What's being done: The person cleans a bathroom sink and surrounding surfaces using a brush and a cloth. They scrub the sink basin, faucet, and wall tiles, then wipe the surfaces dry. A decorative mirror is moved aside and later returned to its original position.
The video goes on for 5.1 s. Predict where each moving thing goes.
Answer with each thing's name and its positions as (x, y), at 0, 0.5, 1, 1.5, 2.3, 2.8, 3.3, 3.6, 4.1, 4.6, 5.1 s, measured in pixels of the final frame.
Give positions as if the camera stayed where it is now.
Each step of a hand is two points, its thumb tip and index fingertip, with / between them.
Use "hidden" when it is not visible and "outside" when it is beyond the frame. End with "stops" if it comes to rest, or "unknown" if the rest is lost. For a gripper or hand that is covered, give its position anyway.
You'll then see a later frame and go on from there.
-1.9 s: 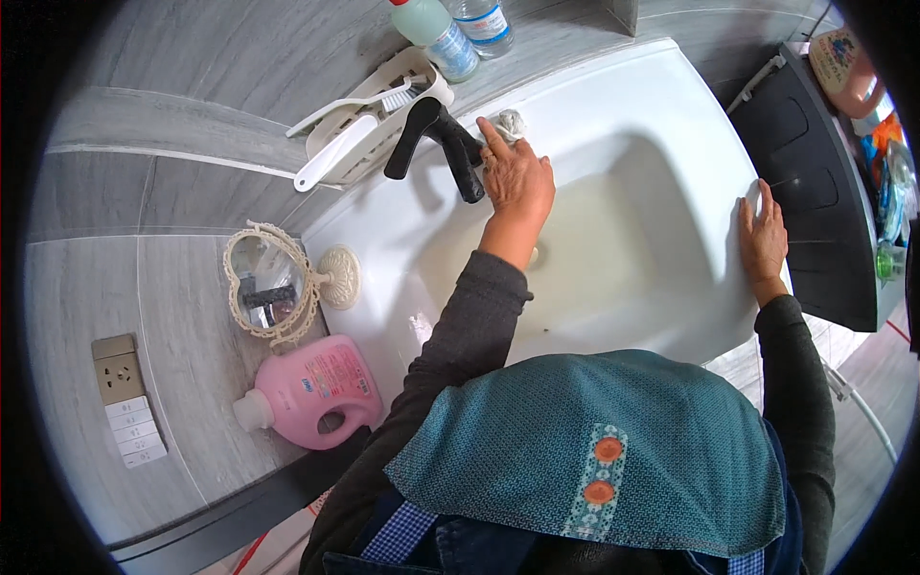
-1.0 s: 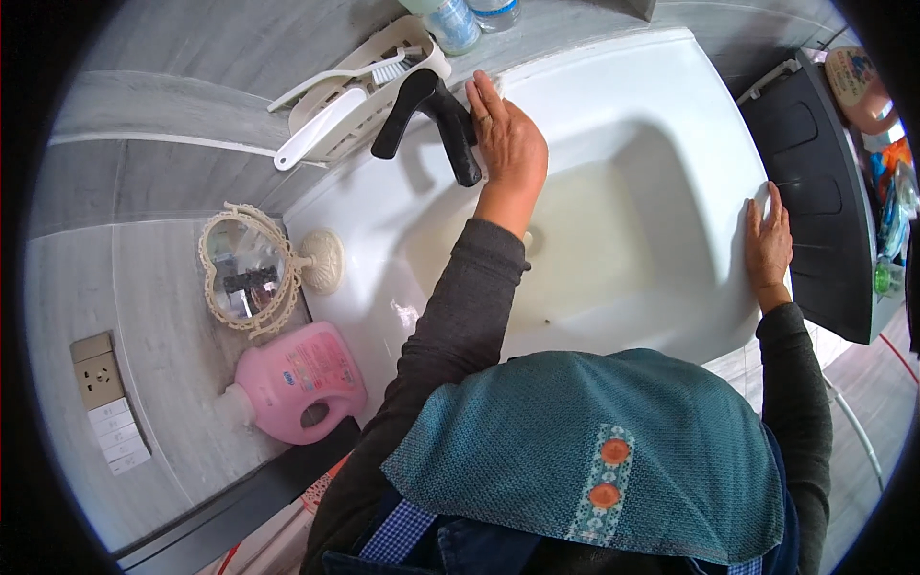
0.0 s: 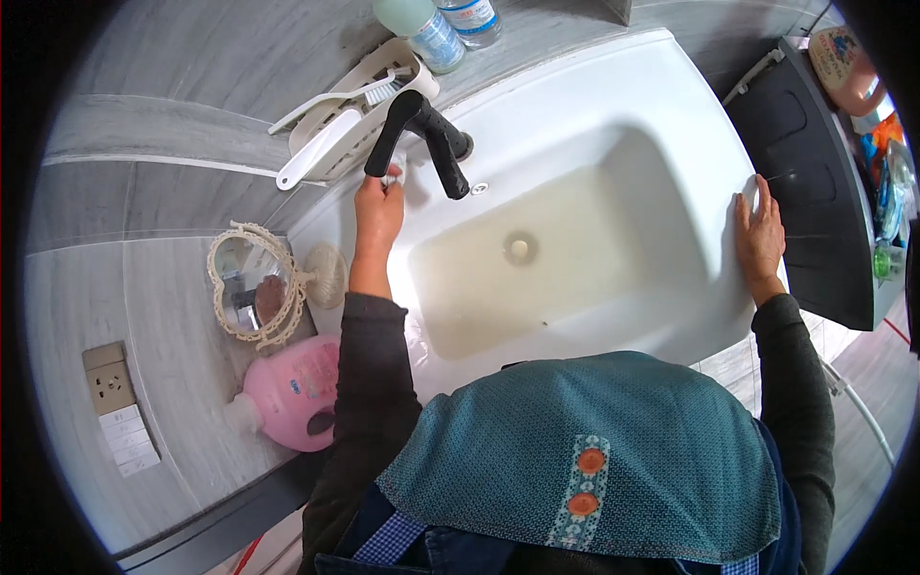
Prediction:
small white cloth: (392, 175) (431, 211) (469, 247) (477, 232) (464, 198) (476, 215) (519, 271) (577, 317) (531, 302) (587, 286) (594, 246)
left hand: (394, 186)/(397, 167) (418, 114)/(443, 114) (440, 249)/(448, 234) (469, 236)/(466, 232) (440, 205)/(435, 205) (454, 215)/(448, 209) (520, 289)/(517, 278) (538, 334)/(552, 328) (507, 310)/(508, 299) (491, 333)/(487, 311) (405, 400)/(402, 389)
right hand: (741, 196)/(760, 175) (746, 200)/(763, 179) (744, 191)/(762, 171) (742, 187)/(759, 164) (741, 194)/(760, 173) (739, 191)/(757, 169) (741, 189)/(759, 169) (744, 188)/(761, 166) (676, 237)/(682, 189) (588, 292)/(567, 274) (611, 275)/(596, 259)

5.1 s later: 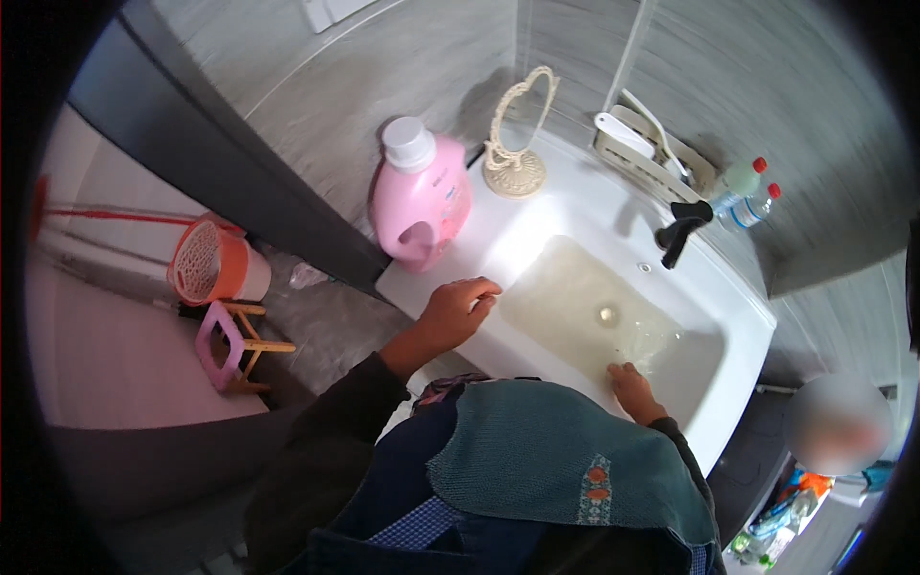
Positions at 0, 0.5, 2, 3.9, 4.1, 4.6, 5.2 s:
small white cloth: (622, 361) hidden hidden hidden hidden (672, 399) (742, 375)
ornate cream heart-shaped mirror: (519, 131) (517, 128) (607, 235) (638, 300) (638, 304) (659, 318) (652, 300)
left hand: (491, 300)/(496, 292) (524, 207)/(491, 175) (568, 261)/(577, 253) (594, 326)/(604, 287) (591, 327)/(601, 285) (603, 321)/(611, 291) (602, 304)/(612, 274)
right hand: (612, 385)/(613, 368) (625, 403)/(635, 384) (624, 404)/(630, 381) (663, 383)/(652, 401) (661, 383)/(649, 400) (679, 384)/(679, 373) (747, 373)/(747, 366)

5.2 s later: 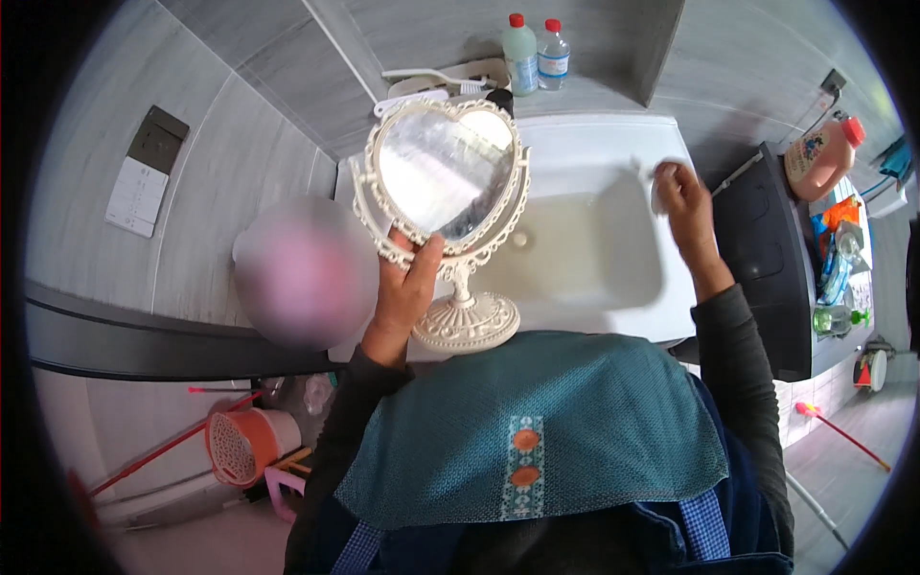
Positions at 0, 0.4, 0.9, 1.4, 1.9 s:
small white cloth: (653, 185) (516, 171) (545, 129) (517, 171) (518, 203)
ornate cream heart-shaped mirror: (448, 206) (514, 189) (499, 199) (501, 189) (487, 192)
left hand: (436, 242)/(429, 213) (492, 235)/(487, 189) (490, 258)/(486, 226) (483, 243)/(466, 182) (482, 247)/(485, 194)
right hand: (654, 179)/(650, 174) (495, 280)/(462, 211) (565, 129)/(532, 77) (503, 272)/(484, 242) (510, 237)/(490, 86)

